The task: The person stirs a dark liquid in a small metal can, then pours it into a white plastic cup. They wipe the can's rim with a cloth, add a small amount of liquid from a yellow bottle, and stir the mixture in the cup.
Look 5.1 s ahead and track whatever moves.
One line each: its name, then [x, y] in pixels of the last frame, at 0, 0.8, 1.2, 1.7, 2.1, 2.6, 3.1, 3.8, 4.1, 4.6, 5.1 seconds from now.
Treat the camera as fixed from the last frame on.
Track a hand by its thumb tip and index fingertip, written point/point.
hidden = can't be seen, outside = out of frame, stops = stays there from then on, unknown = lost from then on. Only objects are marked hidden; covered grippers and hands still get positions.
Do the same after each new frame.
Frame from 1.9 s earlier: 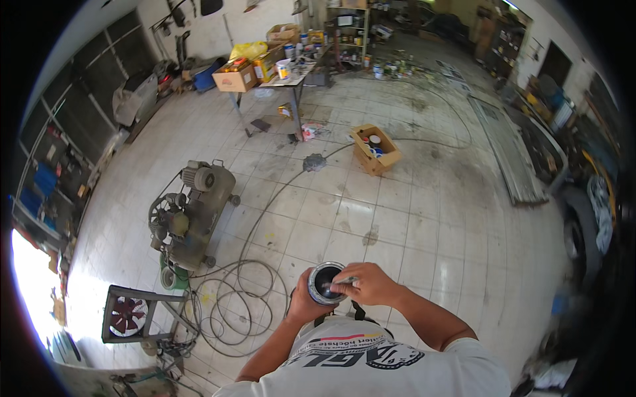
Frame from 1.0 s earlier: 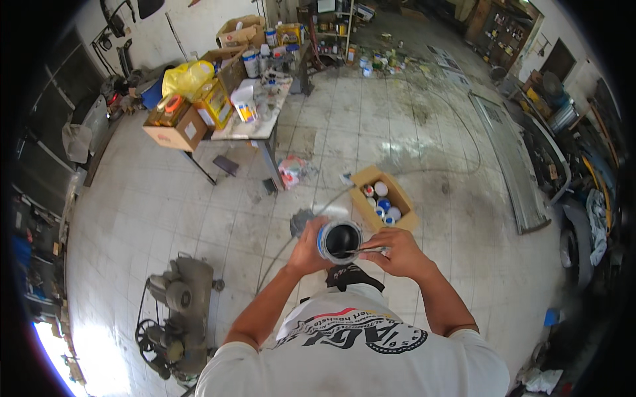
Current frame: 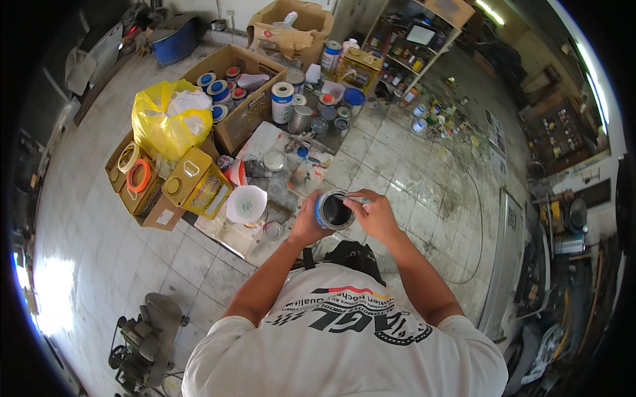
open metal paint can with blue label: [334, 210] [313, 159] [305, 167] [316, 166] [321, 163] [314, 165] [303, 169] [297, 172] stops
flat metal stirring stick: [355, 200] [330, 140] [323, 146] [331, 144] [337, 133] [331, 143] [305, 156] [298, 145] stops
small round paint-stained lid: [319, 125] [319, 125] [319, 125] [319, 125] [319, 125] [319, 125] [319, 125] [319, 125] [316, 125] [337, 127] [329, 145]
left hand: [334, 229]/[320, 191] [327, 170]/[293, 161] [320, 179]/[285, 170] [325, 180]/[294, 164] [331, 176]/[301, 161] [328, 176]/[294, 167] [318, 177]/[282, 174] [313, 185]/[277, 183] [313, 194]/[284, 193] [342, 165]/[324, 159] [296, 162]/[316, 152]
right hand: [346, 204]/[350, 200] [329, 152]/[323, 150] [319, 159]/[313, 158] [328, 154]/[326, 153] [332, 148]/[327, 144] [328, 156]/[324, 154] [297, 153]/[303, 152] [320, 140]/[309, 122] [319, 138]/[308, 121] [334, 145]/[331, 126] [336, 169]/[321, 142]

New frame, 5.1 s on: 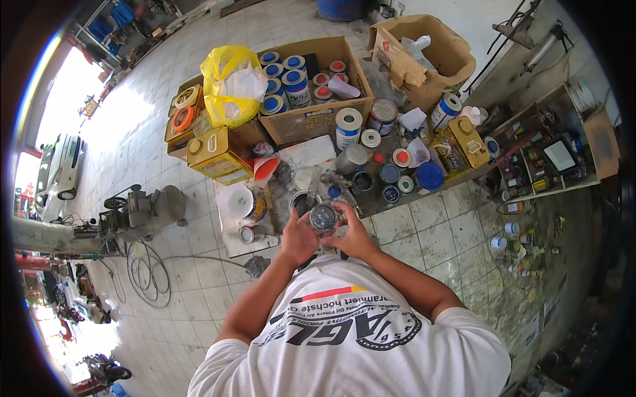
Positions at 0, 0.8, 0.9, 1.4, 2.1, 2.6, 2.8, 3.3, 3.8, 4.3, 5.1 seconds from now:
small round paint-stained lid: [323, 217] [276, 221] [276, 213] [296, 183] [285, 127] [250, 117] [233, 138] [195, 198] [129, 226] [169, 261] [188, 256]
small tin of dark tint: [363, 182] [359, 180] [360, 182] [372, 189] [372, 189] [372, 189] [372, 189] [372, 189] [366, 186] [361, 184] [325, 203]
left hand: [290, 206]/[324, 208] [240, 217]/[267, 212] [240, 211]/[267, 205] [255, 165]/[284, 163] [265, 102]/[311, 99] [229, 114]/[257, 111] [199, 103]/[234, 98] [163, 206]/[194, 185] [120, 239]/[143, 216] [148, 280]/[166, 257] [169, 273]/[191, 252]
right hand: [323, 240]/[334, 203] [352, 190]/[375, 169] [356, 189]/[376, 172] [467, 255]/[470, 254] [410, 394]/[410, 395] [408, 392]/[402, 396] [417, 396]/outside [423, 308]/[425, 306] [204, 312]/[196, 296] [358, 197]/[371, 167] [331, 216]/[327, 186]

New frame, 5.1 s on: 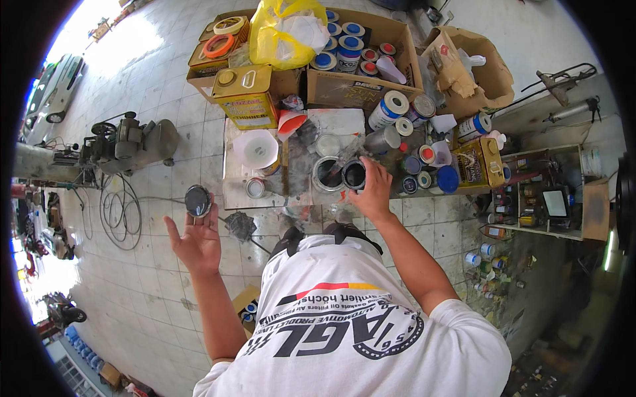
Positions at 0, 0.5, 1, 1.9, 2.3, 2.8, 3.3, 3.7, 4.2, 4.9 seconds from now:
small round paint-stained lid: [198, 200] [207, 207] [209, 205] [247, 194] [317, 168] [391, 173] [405, 182] [401, 183] [395, 157] hidden
small tin of dark tint: [355, 176] [341, 174] [338, 174] [349, 174] [352, 182] [393, 183] [406, 187] [405, 187] [396, 162] hidden
left hand: [164, 218]/[194, 196] [176, 220]/[204, 202] [178, 218]/[206, 201] [213, 201]/[244, 190] [294, 167]/[313, 166] [400, 203]/[395, 179] [415, 195]/[407, 174] [404, 186]/[401, 172] [326, 163]/[351, 150] [265, 197]/[279, 184]
right hand: [353, 190]/[361, 159] [347, 187]/[344, 159] [345, 186]/[340, 160] [349, 187]/[356, 158] [348, 196]/[362, 163] [376, 192]/[399, 164] [388, 192]/[411, 165] [391, 195]/[409, 165] [386, 167]/[405, 145] [346, 95]/[351, 86]

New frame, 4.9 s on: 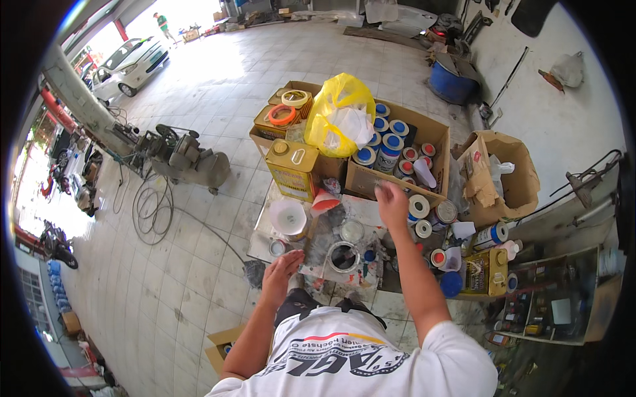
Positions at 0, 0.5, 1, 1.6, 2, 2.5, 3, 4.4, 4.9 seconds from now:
white cloth rag: [351, 124] [351, 118] [347, 151] [408, 233] [371, 212] [289, 243] [312, 279] [287, 230] [297, 152]
left hand: [282, 258]/[297, 252] [254, 234]/[275, 232] [281, 171]/[314, 162] [349, 197]/[394, 216] [362, 245]/[365, 219] [300, 225]/[321, 211] [321, 261]/[323, 261] [290, 215]/[298, 209] [301, 163]/[283, 142]
right hand: [376, 193]/[382, 185] [357, 106]/[365, 108] [363, 143]/[359, 130] [406, 204]/[400, 198] [371, 203]/[382, 196] [285, 254]/[298, 220] [314, 299]/[319, 284] [275, 258]/[293, 225] [357, 251]/[366, 251]

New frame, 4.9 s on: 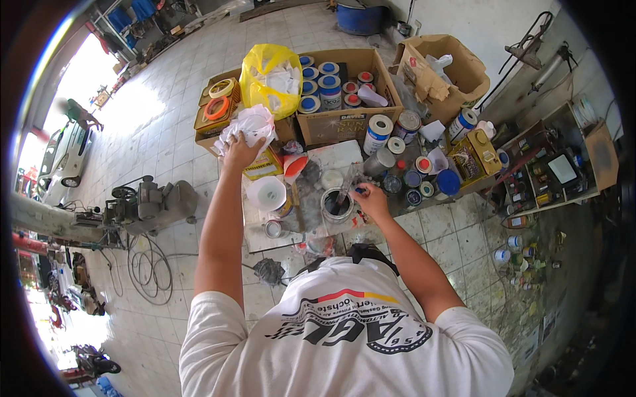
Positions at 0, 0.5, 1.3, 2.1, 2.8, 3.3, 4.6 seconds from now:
open metal paint can with blue label: [337, 205] [341, 203] [343, 209] [345, 211] [347, 211] [350, 216] [339, 188]
flat metal stirring stick: [347, 187] [348, 196] [343, 212] [352, 204] [352, 224] [362, 214] [376, 197]
left hand: [256, 137]/[232, 128] [349, 223]/[326, 188] [348, 227]/[334, 194] [349, 226]/[333, 195] [350, 228]/[337, 195] [348, 231]/[340, 198] [349, 203]/[324, 175]
right hand: [348, 192]/[356, 189] [344, 202]/[346, 196] [342, 216]/[339, 211] [345, 215]/[344, 210] [350, 223]/[346, 219] [358, 221]/[353, 214] [402, 202]/[397, 199]

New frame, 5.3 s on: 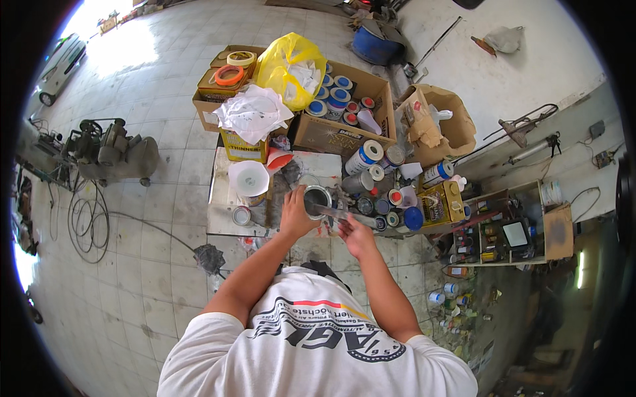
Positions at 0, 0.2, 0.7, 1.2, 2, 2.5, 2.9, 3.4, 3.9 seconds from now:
open metal paint can with blue label: [316, 202] [297, 203] stops
flat metal stirring stick: [343, 215] [313, 195] stops
white paper cone strainer: [369, 122] [369, 122] [364, 115] [357, 119] [384, 101] [352, 216] [322, 212] [312, 209] [322, 201]
spray gun with metal cup: [358, 183] [358, 183] [358, 183] [358, 183] [358, 183] [358, 182] [350, 183] [350, 192] [371, 209]
left hand: [318, 220]/[304, 185] [306, 217]/[283, 190] [289, 230]/[264, 208] [316, 251]/[313, 237] [345, 220]/[346, 212] [346, 221]/[342, 215] [314, 227]/[309, 206] [306, 225]/[297, 211] [343, 232]/[337, 198]
right hand: [346, 214]/[342, 215] [353, 202]/[351, 198] [367, 121]/[367, 120] [355, 123]/[361, 122] [388, 98]/[389, 94] [360, 186]/[366, 171] [350, 188]/[358, 167] [347, 200]/[359, 177] [365, 213]/[387, 194]

